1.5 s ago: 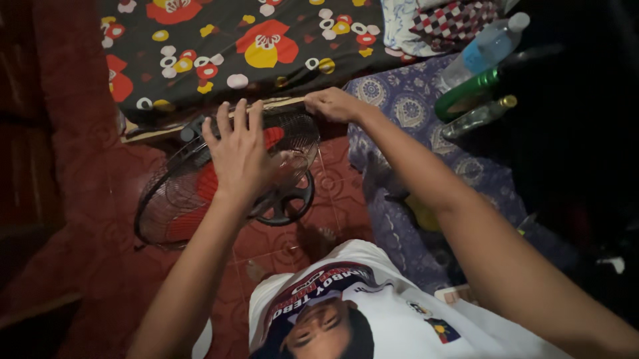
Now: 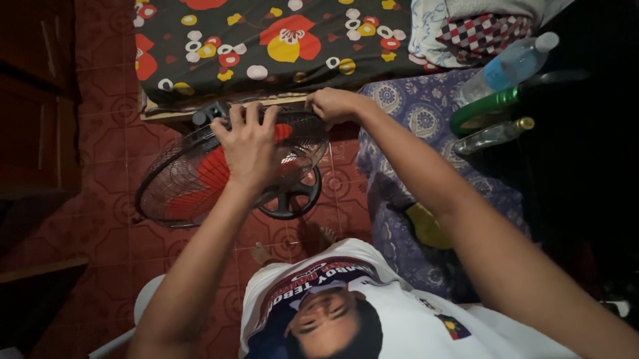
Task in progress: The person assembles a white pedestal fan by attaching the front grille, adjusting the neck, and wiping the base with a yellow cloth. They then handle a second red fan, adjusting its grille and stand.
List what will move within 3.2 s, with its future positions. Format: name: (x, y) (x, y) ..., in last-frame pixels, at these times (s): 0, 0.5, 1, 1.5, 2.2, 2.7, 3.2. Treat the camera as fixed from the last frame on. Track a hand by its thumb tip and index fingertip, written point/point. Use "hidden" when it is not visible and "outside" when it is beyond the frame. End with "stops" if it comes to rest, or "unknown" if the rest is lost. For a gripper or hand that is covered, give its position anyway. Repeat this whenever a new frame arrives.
left hand: (281, 151)/(272, 109) (285, 153)/(272, 105) (285, 151)/(272, 104) (289, 148)/(270, 99) (249, 144)/(217, 125) (201, 135)/(195, 130) (195, 135)/(191, 134)
right hand: (318, 109)/(311, 109) (315, 99)/(324, 103) (316, 79)/(318, 100) (319, 77)/(320, 99) (328, 82)/(327, 103) (323, 77)/(326, 101) (323, 77)/(327, 101)

